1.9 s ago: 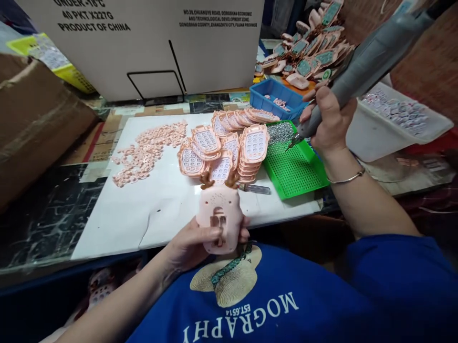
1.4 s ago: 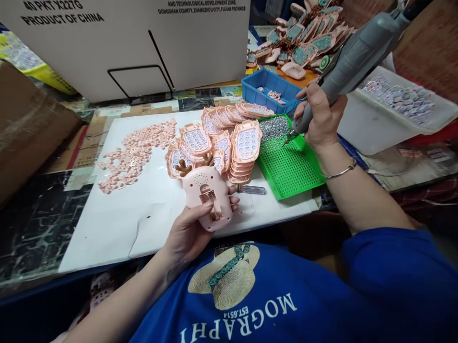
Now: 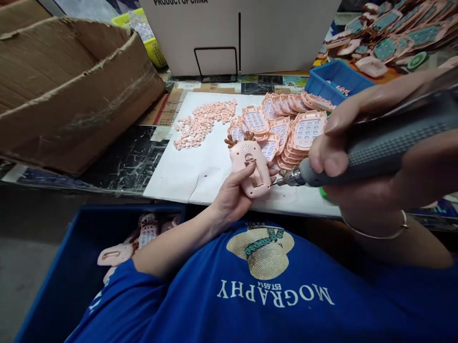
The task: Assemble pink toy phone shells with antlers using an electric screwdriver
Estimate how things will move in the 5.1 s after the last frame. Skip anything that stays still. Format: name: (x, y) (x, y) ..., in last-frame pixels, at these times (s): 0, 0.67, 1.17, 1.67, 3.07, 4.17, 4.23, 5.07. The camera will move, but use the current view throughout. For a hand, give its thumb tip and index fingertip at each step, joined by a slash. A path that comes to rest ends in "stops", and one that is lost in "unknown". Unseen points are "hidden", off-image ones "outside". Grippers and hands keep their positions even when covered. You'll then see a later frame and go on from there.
gray electric screwdriver: (386, 143) (404, 155) (417, 143) (423, 137) stops
pink toy phone with antlers: (250, 168) (253, 165) (254, 171) (244, 174) (229, 199) (235, 214) (234, 213) (225, 212)
left hand: (256, 163)/(264, 157) (261, 158)/(266, 150) (262, 185)/(255, 153) (250, 190)/(234, 150) (235, 207)/(231, 196) (234, 219)/(237, 218) (233, 218)/(237, 215) (217, 222)/(224, 206)

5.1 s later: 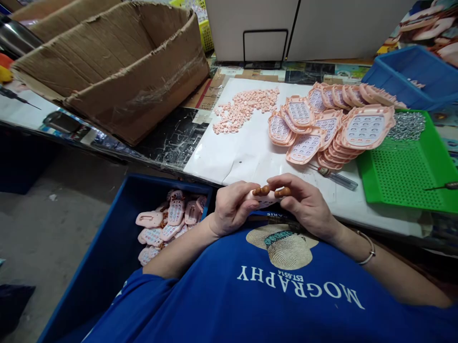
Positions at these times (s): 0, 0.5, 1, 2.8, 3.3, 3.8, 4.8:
pink toy phone with antlers: (266, 196) (250, 196) hidden hidden hidden hidden hidden
pink toy phone shell with antlers: hidden hidden hidden hidden hidden (208, 100) (318, 82)
left hand: (258, 204)/(264, 191) (239, 168)/(252, 172) unknown
right hand: (281, 198)/(270, 183) (288, 179)/(264, 178) (275, 184)/(268, 185) (276, 189)/(270, 192) (275, 190)/(269, 192) (304, 140)/(287, 142) (304, 90)/(316, 82)

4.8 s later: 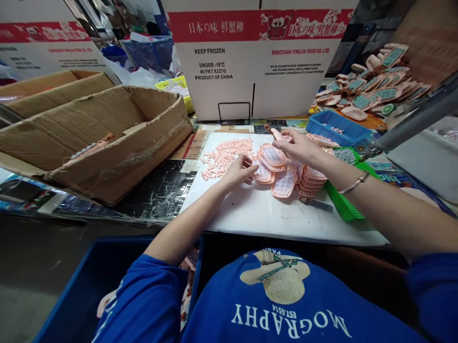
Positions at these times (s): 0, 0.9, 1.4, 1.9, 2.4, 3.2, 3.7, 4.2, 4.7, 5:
gray electric screwdriver: (417, 120) (417, 120) (417, 120) (417, 120) (417, 120) (417, 120) (417, 120) (417, 120) (417, 120) outside
pink toy phone shell with antlers: (281, 137) (268, 144) (287, 197) (287, 197) (296, 218) (292, 234) (284, 211) (283, 187) (310, 222) (323, 221)
pink keypad front shell: (273, 155) (271, 157) (282, 200) (285, 195) (295, 214) (290, 231) (283, 209) (282, 189) hidden hidden
left hand: (260, 166)/(251, 165) (254, 155)/(248, 156) (283, 202)/(287, 188) (290, 206)/(290, 190) (291, 217)/(294, 202) (292, 235)/(288, 223) (277, 213)/(268, 203) (288, 170)/(282, 166) (321, 205)/(318, 202) (339, 208)/(327, 204)
right hand: (273, 143)/(279, 136) (266, 152)/(269, 142) (286, 214)/(278, 183) (281, 218)/(292, 185) (302, 207)/(303, 209) (298, 230)/(296, 226) (296, 219)/(290, 210) (293, 210)/(288, 184) unknown

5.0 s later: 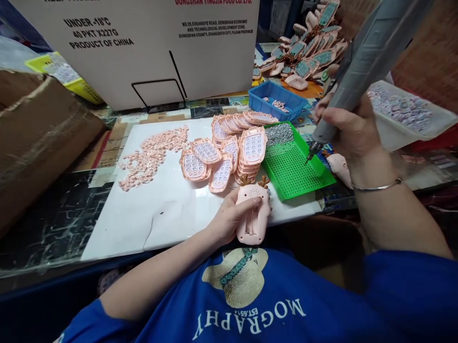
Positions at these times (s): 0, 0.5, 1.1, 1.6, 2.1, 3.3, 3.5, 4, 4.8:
gray electric screwdriver: hidden (317, 70) (307, 75) hidden hidden (301, 83) (310, 74) (272, 134) (329, 82)
pink toy phone shell with antlers: (253, 213) (251, 210) (250, 211) (251, 211) (251, 213) (251, 212) (251, 213) (253, 214) (257, 225)
left hand: (263, 199)/(259, 193) (260, 194)/(255, 189) (259, 193)/(255, 189) (259, 194)/(253, 189) (258, 194)/(253, 190) (258, 198)/(255, 187) (258, 198)/(256, 188) (260, 200)/(257, 188) (267, 226)/(266, 216)
right hand: (320, 114)/(332, 99) (278, 103)/(282, 99) (274, 106)/(278, 105) (296, 142)/(293, 118) unknown

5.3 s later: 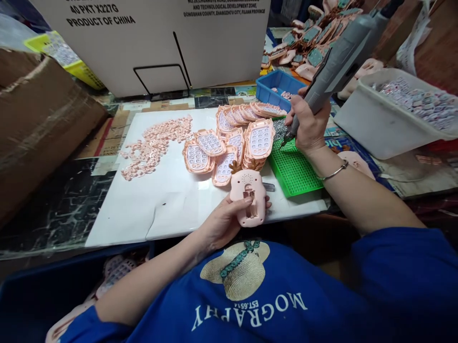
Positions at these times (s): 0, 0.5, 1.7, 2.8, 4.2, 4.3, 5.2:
gray electric screwdriver: (338, 63) (365, 96) (362, 55) (351, 124) (343, 152) stops
pink toy phone shell with antlers: (248, 197) (234, 177) (230, 173) (236, 169) (229, 187) (235, 190) (203, 211)
pink keypad front shell: hidden hidden hidden hidden (228, 184) (235, 187) (202, 209)
left hand: (256, 199)/(263, 191) (236, 179)/(238, 165) (243, 177)/(239, 161) (237, 167)/(240, 160) (219, 213)/(217, 191) (222, 216)/(222, 196) (183, 208)/(191, 217)
right hand: (291, 97)/(300, 93) (338, 75)/(333, 71) (304, 89)/(317, 84) unknown

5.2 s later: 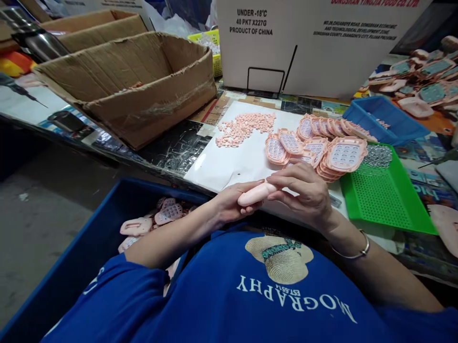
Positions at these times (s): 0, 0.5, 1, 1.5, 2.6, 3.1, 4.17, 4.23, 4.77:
pink toy phone shell with antlers: (258, 193) (158, 218) (167, 213) stops
pink keypad front shell: (258, 191) (158, 218) (167, 213) stops
brown cardboard box of phone shells: (132, 88) (132, 88) (142, 83) (130, 58) (134, 48) (123, 32) (162, 37) (162, 45) (155, 39)
left hand: (265, 180)/(269, 189) (160, 204)/(168, 199) (141, 114)/(125, 101) (156, 135)/(157, 135) (174, 150)/(176, 147) (179, 142)/(178, 141) (190, 136)/(181, 131) (189, 136)/(180, 130) (185, 143)/(180, 141)
right hand: (265, 196)/(262, 184) (271, 200)/(265, 189) (268, 204)/(263, 198) (268, 206)/(262, 199) stops

